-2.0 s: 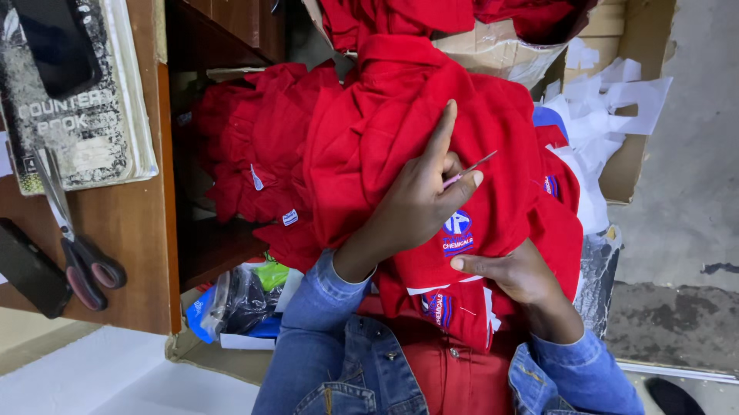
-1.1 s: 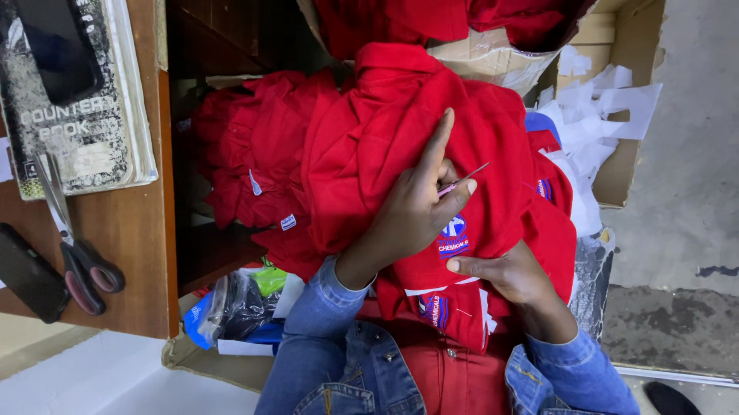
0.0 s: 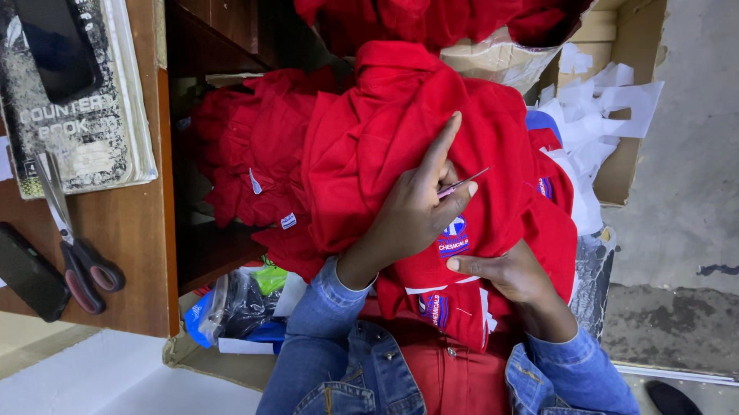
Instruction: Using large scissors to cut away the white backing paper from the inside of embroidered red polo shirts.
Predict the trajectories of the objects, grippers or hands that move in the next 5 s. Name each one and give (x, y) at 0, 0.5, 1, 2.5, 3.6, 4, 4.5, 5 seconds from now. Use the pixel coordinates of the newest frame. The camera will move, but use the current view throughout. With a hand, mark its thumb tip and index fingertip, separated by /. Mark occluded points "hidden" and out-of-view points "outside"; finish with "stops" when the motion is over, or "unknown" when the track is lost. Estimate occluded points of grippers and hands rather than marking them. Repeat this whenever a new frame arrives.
pink thread snips: (457, 186) (456, 187) (452, 186) (423, 265) (428, 266) stops
left hand: (470, 187)/(455, 116) (470, 189)/(457, 121) (467, 187)/(454, 120) (418, 274)/(431, 252) (423, 273)/(434, 251) stops
right hand: (447, 261)/(453, 200) (446, 261)/(449, 204) (446, 259)/(450, 205) (454, 268)/(447, 238) (453, 268)/(446, 234) stops

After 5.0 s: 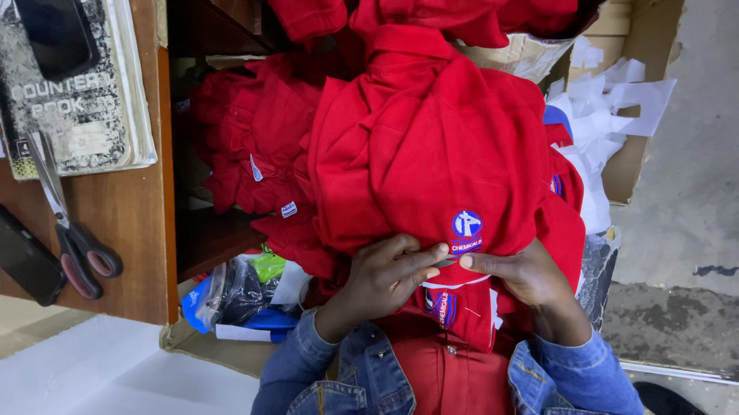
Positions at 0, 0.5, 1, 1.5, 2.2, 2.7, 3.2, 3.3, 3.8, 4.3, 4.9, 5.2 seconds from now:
pink thread snips: (440, 263) (437, 263) (437, 263) (440, 262) (440, 260) hidden hidden hidden (131, 213) (119, 230) stops
red embroidered polo shirt: (427, 152) (429, 152) (428, 152) (427, 151) (430, 151) (430, 155) (441, 152) (436, 143) (446, 154) (425, 156) (410, 126) (394, 150)
white backing paper: (455, 285) (455, 285) (455, 285) (454, 286) (455, 284) (447, 283) (452, 279) (456, 277) (479, 263) (513, 261) (460, 201) (505, 180)
left hand: (435, 269)/(445, 251) (431, 269)/(444, 250) (433, 270)/(445, 249) (433, 267)/(445, 253) (432, 266)/(444, 252) (439, 338)/(470, 330) (428, 232)/(431, 192) (455, 271)/(475, 235) (139, 216)/(96, 213) (486, 277)/(476, 226) (397, 182)/(401, 156) (456, 227)/(434, 185)
right hand: (459, 264)/(457, 225) (458, 264)/(457, 221) (457, 265)/(458, 221) (462, 263)/(461, 222) (459, 263)/(459, 219) (462, 266)/(459, 237) (476, 265)/(482, 256) (484, 259)/(487, 248) (512, 233)/(518, 224) (614, 269)/(500, 191) (524, 193)/(525, 194) (547, 200)/(539, 196)

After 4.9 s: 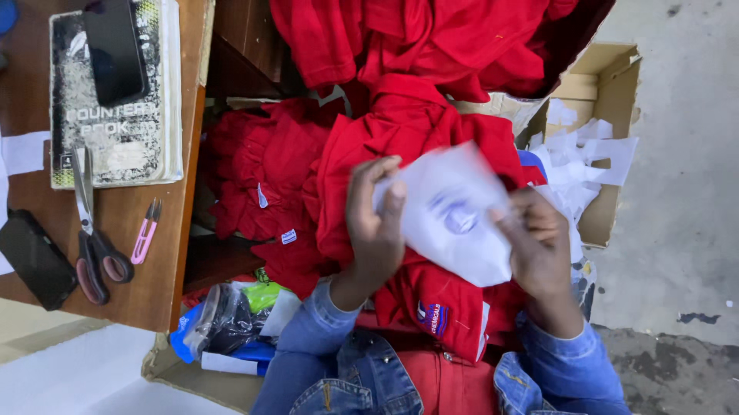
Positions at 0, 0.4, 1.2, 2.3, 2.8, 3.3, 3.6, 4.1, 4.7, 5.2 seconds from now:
large black-handled scissors: (88, 228) (88, 228) (88, 228) (84, 222) (57, 271) (415, 301) (415, 292) (432, 264) (410, 266) (394, 275)
red embroidered polo shirt: (410, 150) (396, 169) (405, 161) (410, 175) (399, 178) (412, 178) (413, 175) (408, 171) (418, 172) (424, 174)
white backing paper: (450, 213) (488, 197) (458, 194) (482, 209) (534, 188) (569, 189) (568, 190) (537, 221) (536, 261) (540, 254)
left hand: (398, 190)/(402, 171) (447, 232)/(429, 199) (376, 214)/(391, 185) (104, 254)/(89, 250) (98, 279)/(94, 286) (396, 335)/(390, 313) (387, 333)/(388, 311) (406, 306)/(402, 278) (360, 288)/(362, 275) (351, 304)/(356, 276)
right hand: (505, 212)/(506, 213) (523, 215)/(517, 213) (472, 246)/(462, 222) (476, 249)/(482, 254) (515, 231)/(507, 199) (546, 243)/(552, 201) (541, 246)/(527, 220) (489, 273)/(495, 240) (518, 267)/(485, 239) (523, 252)/(524, 243)

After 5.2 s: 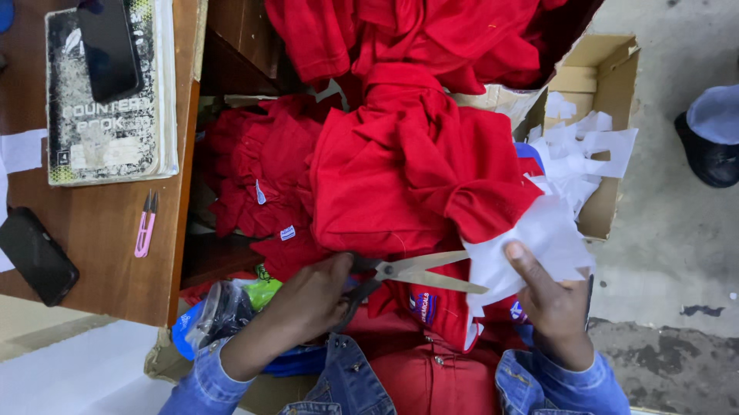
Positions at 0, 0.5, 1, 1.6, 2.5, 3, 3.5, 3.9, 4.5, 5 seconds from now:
large black-handled scissors: (386, 271) (415, 256) (419, 260) (419, 266) (420, 215) (430, 188) (351, 181) (389, 295) (403, 279) (419, 277)
white backing paper: (529, 248) (503, 263) (489, 271) (488, 278) (457, 269) (463, 261) (490, 248) (505, 235) (485, 251) (474, 266)
left hand: (344, 301)/(348, 274) (375, 295)/(379, 261) (382, 292)/(383, 266) (374, 293)/(375, 275) (429, 272)/(407, 236) (447, 237)/(425, 219) (404, 230)/(383, 211) (362, 333)/(368, 307) (377, 312)/(377, 276) (396, 319)/(391, 281)
right hand: (512, 246)/(513, 238) (492, 252)/(493, 254) (482, 266)/(483, 263) (486, 277)/(491, 265) (446, 274)/(440, 248) (434, 283)/(462, 239) (488, 260)/(493, 279) (498, 238)/(508, 251) (479, 265)/(476, 276) (467, 274)/(465, 281)

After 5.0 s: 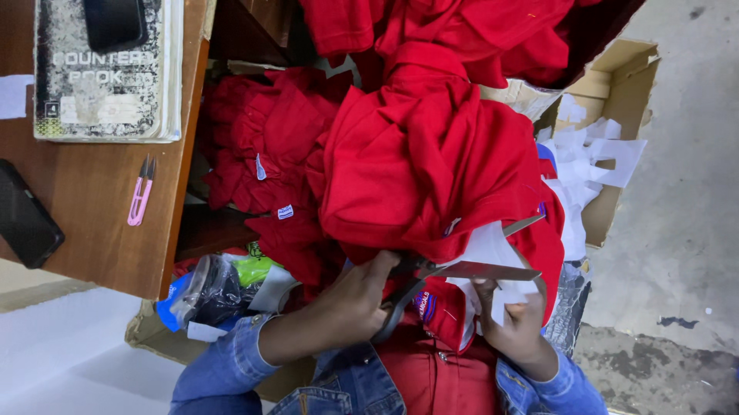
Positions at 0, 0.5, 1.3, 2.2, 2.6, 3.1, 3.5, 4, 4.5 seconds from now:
large black-handled scissors: (428, 269) (394, 271) (422, 177) (376, 288) (394, 277) (411, 259) (501, 147) (61, 98) (328, 111)
red embroidered polo shirt: (427, 156) (429, 165) (432, 157) (424, 160) (424, 160) (425, 154) (406, 132) (231, 92) (276, 131)
white backing paper: (491, 263) (504, 274) (475, 257) (499, 256) (461, 259) (449, 261) (407, 268) (422, 254) (424, 244)
left hand: (402, 310)/(399, 270) (373, 291)/(359, 279) (423, 232)/(409, 212) (340, 321)/(340, 305) (361, 312)/(358, 297) (383, 292)/(374, 276) (468, 192)/(447, 140) (105, 110)/(74, 134) (334, 142)/(320, 136)
right hand: (483, 271)/(479, 277) (525, 248)/(504, 258) (472, 267)/(469, 261) (499, 259)/(488, 259) (462, 275)/(450, 270) (443, 280)/(436, 274) (411, 281)/(407, 271) (421, 269)/(424, 272) (421, 261)/(438, 269)

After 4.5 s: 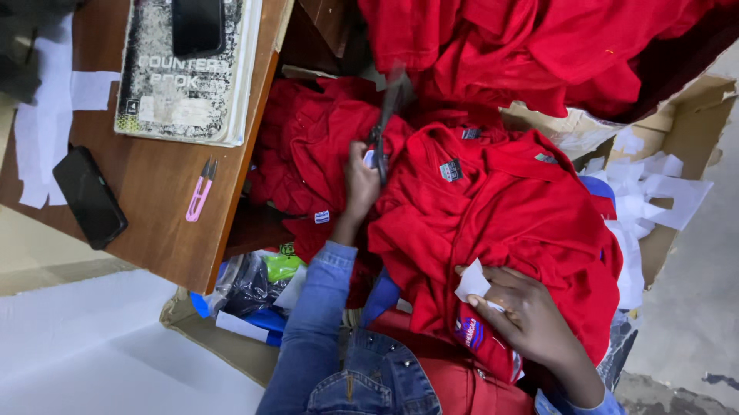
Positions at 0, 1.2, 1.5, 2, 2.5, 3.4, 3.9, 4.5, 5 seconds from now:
large black-handled scissors: (381, 129) (388, 144) (353, 145) (294, 148) (343, 198) (431, 236) (454, 199) (411, 181) (420, 227)
red embroidered polo shirt: (329, 144) (325, 140) (325, 139) (306, 149) stops
white backing paper: (475, 284) (474, 272) (474, 267) (635, 271) hidden hidden hidden hidden hidden
red embroidered polo shirt: (485, 231) (485, 231) (485, 231) (485, 231) (485, 231) (492, 245) (502, 256) (500, 247) (504, 236)
left hand: (383, 160)/(370, 153) (373, 157)/(367, 155) (276, 153)/(262, 140) (310, 164)/(293, 167) (342, 223)/(338, 222) (466, 309)/(453, 277) (476, 285)/(473, 252) (464, 230)/(443, 216) (456, 288)/(433, 256)
right hand: (471, 301)/(486, 311) (469, 285)/(464, 283) (469, 279)/(480, 285) (650, 262)/(625, 249) (654, 217)/(664, 218) (508, 306)/(518, 275) (497, 361)/(497, 341) (531, 314)/(543, 317) (539, 273)/(574, 273)

